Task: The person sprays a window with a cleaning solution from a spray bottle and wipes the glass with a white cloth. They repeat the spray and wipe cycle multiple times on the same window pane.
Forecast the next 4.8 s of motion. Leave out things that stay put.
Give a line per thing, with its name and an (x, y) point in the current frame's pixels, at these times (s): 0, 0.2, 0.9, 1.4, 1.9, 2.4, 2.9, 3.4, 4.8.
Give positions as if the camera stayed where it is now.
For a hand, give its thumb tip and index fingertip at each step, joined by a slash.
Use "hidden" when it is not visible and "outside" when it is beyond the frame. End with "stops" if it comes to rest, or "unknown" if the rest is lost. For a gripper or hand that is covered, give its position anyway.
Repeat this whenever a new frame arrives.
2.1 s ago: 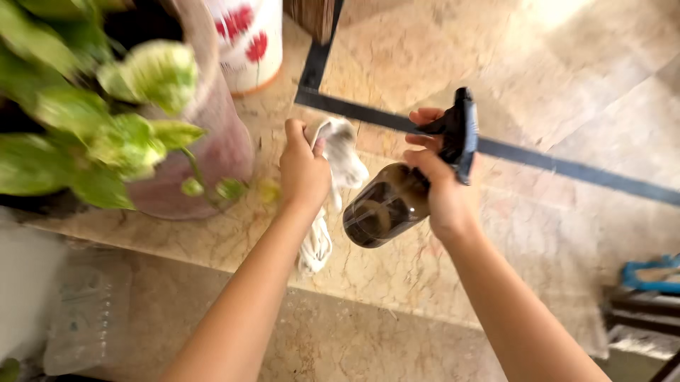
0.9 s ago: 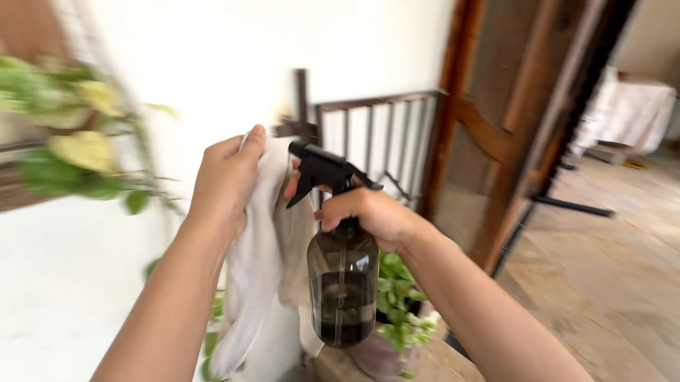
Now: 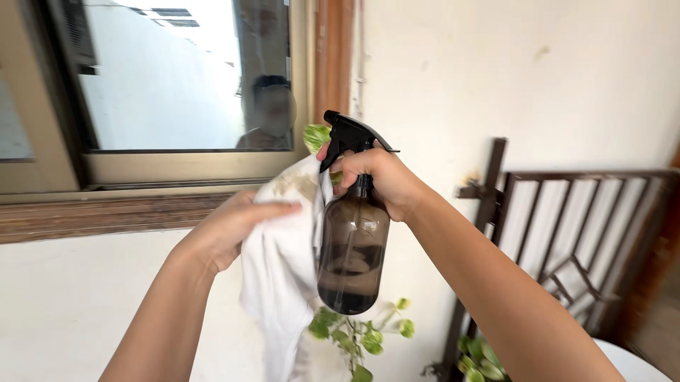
dark translucent spray bottle: (355, 228) (316, 207) (229, 189) (218, 182) (154, 153) (85, 131) (17, 116) outside (118, 93)
white cloth: (282, 255) (229, 237) (83, 170) (64, 161) (21, 143) outside outside outside (12, 97)
left hand: (297, 208)/(305, 205) (191, 148)/(224, 151) (59, 82)/outside (5, 76)/outside outside outside outside outside outside
right hand: (347, 179)/(325, 157) (314, 159)/(289, 140) (213, 143)/(213, 138) (207, 136)/(212, 138) (134, 100)/(138, 105) (38, 74)/(55, 71) outside outside (91, 37)/(98, 50)

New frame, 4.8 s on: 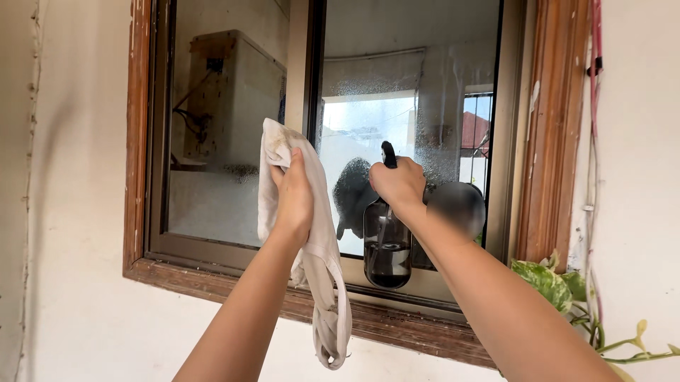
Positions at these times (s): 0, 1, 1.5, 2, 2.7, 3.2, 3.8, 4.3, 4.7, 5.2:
dark translucent spray bottle: (388, 226) (475, 261) outside hidden hidden hidden hidden hidden hidden hidden
white cloth: (313, 228) (395, 246) (545, 367) outside hidden hidden hidden hidden hidden hidden
left hand: (294, 150)/(271, 157) (369, 155)/(366, 157) (489, 226)/(515, 223) outside unknown
right hand: (380, 175)/(382, 186) (471, 199)/(474, 208) outside unknown

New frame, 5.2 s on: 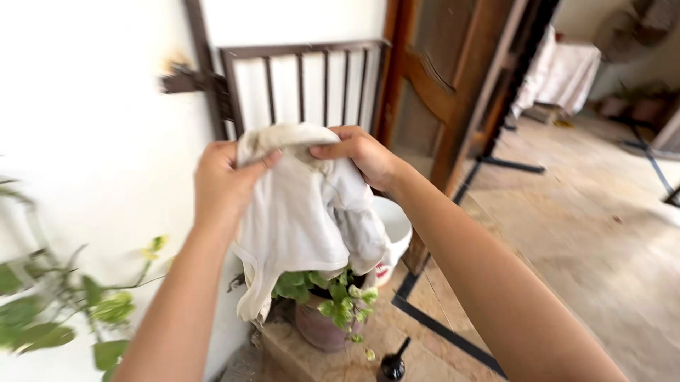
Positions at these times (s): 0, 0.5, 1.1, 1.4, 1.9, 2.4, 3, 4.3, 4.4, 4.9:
white cloth: (303, 207) (126, 173) outside outside outside hidden hidden hidden hidden hidden
left hand: (277, 154)/(261, 157) (12, 2)/outside outside outside unknown
right hand: (313, 150)/(302, 149) (136, 74)/(113, 100) outside outside unknown

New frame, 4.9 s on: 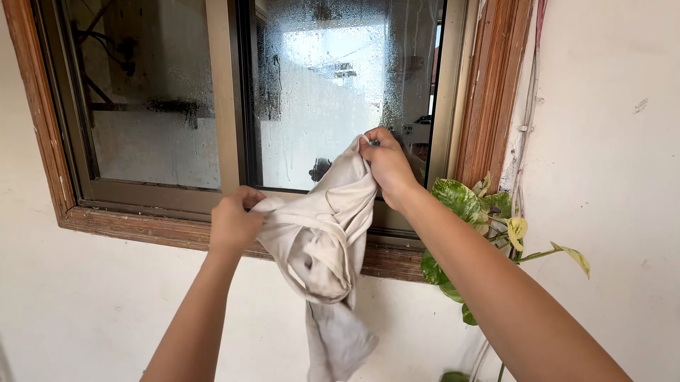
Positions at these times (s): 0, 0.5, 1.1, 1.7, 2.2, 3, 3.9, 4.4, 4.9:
white cloth: (324, 244) (334, 232) (327, 243) (301, 238) (322, 235) (332, 191) (293, 219) (318, 203) (349, 175)
left hand: (261, 214)/(262, 199) (266, 217)/(282, 193) (308, 195)/(299, 192) (310, 165)/(298, 154) (286, 195)/(272, 184) (289, 134)/(306, 123) (291, 163)/(294, 173) (292, 132)/(317, 132) (322, 151)/(280, 136)
right hand: (360, 142)/(359, 144) (386, 122)/(387, 113) (369, 145)/(383, 128) (320, 191)/(318, 183) (348, 161)/(349, 154) (324, 143)/(322, 129) (342, 218)/(314, 215) (298, 188)/(312, 151) (371, 136)/(355, 137)

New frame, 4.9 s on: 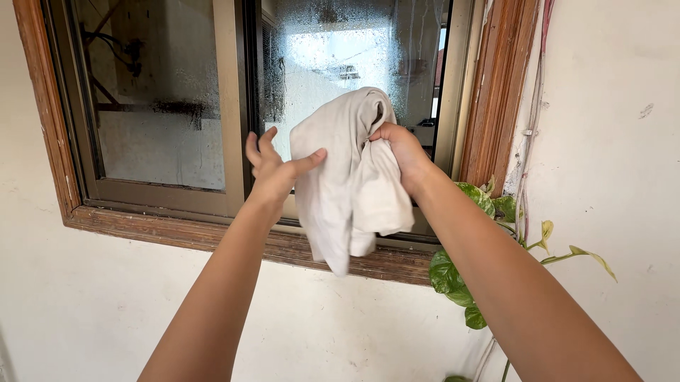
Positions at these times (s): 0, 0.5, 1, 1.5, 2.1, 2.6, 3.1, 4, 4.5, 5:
white cloth: (348, 175) (347, 178) (382, 157) (393, 168) (332, 124) (328, 155) (363, 123) (329, 159) (362, 140) (324, 71)
left hand: (322, 150)/(279, 135) (330, 136)/(325, 130) (360, 138)/(365, 110) (334, 173)/(337, 156) (281, 178)/(270, 164) (275, 181)/(262, 167) (272, 180)/(261, 166) (271, 178)/(262, 164) (268, 176)/(257, 160) (235, 118)/(219, 93)
right hand: (371, 136)/(354, 136) (369, 135)/(382, 122) (359, 161)/(381, 121) (364, 163)/(379, 132) (307, 128)/(312, 89) (305, 164)/(302, 130) (332, 131)/(335, 95) (303, 167)/(301, 136) (340, 144)/(331, 117) (290, 75)/(295, 39)

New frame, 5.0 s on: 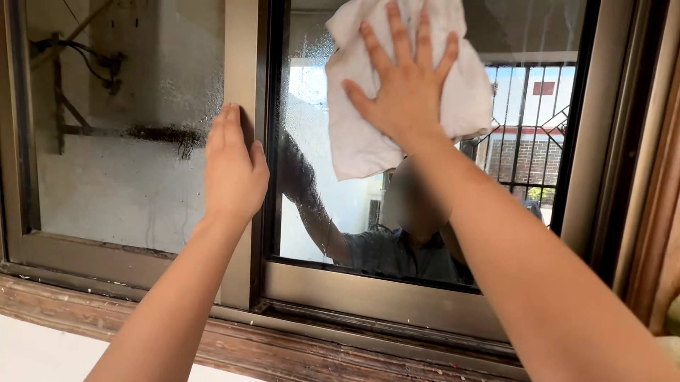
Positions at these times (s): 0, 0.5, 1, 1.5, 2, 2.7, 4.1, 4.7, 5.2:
white cloth: (406, 80) (326, 190) (327, 180) (335, 72) (325, 176) (329, 142) (404, 42) (489, 96) (397, 88)
left hand: (253, 145)/(230, 103) (264, 149)/(240, 100) (261, 159)/(241, 107) (267, 164)/(257, 99) (262, 158)/(253, 98) (269, 146)/(258, 105) (291, 93)/(287, 65) (298, 92)/(293, 67) (294, 115)/(291, 88)
right hand: (348, 82)/(365, 25) (285, 198)/(286, 153) (289, 178)/(289, 137) (291, 72)/(303, 34) (282, 175)/(291, 134) (284, 145)/(297, 98) (358, 39)/outside (450, 76)/(484, 32) (352, 78)/(366, 26)

